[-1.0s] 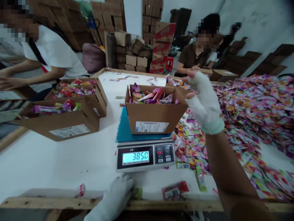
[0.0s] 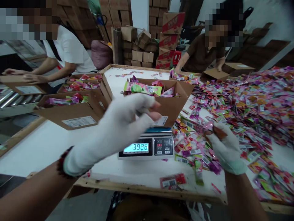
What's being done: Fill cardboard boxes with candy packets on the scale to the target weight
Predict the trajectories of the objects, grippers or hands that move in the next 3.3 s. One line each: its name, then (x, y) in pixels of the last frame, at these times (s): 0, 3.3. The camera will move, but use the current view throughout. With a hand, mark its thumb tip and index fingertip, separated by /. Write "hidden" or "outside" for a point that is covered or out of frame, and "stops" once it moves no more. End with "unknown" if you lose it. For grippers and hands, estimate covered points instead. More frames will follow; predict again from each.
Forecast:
left hand: (155, 114)/(155, 108) (78, 93)/(82, 82)
right hand: (203, 132)/(206, 130) (189, 131)/(191, 129)

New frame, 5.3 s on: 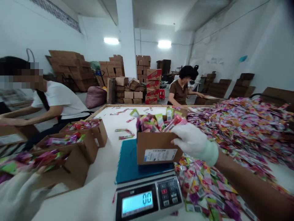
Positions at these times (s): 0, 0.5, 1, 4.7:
open cardboard box of candy: (159, 141) (158, 150) (157, 148) (160, 153)
right hand: (172, 138)/(174, 139) (193, 140)/(190, 104) (162, 127)/(160, 115) (196, 173)/(194, 178)

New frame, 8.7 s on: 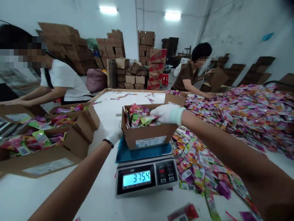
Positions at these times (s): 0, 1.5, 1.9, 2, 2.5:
orange candy packet: hidden hidden (139, 118) (140, 118) (149, 113)

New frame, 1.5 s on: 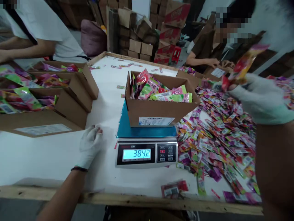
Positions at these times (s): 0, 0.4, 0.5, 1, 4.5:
orange candy packet: hidden (143, 95) (144, 95) (156, 91) hidden
left hand: (100, 132)/(100, 129) (99, 131)/(101, 130) (100, 131)/(101, 131) (102, 133)/(103, 133) (96, 135)/(92, 125)

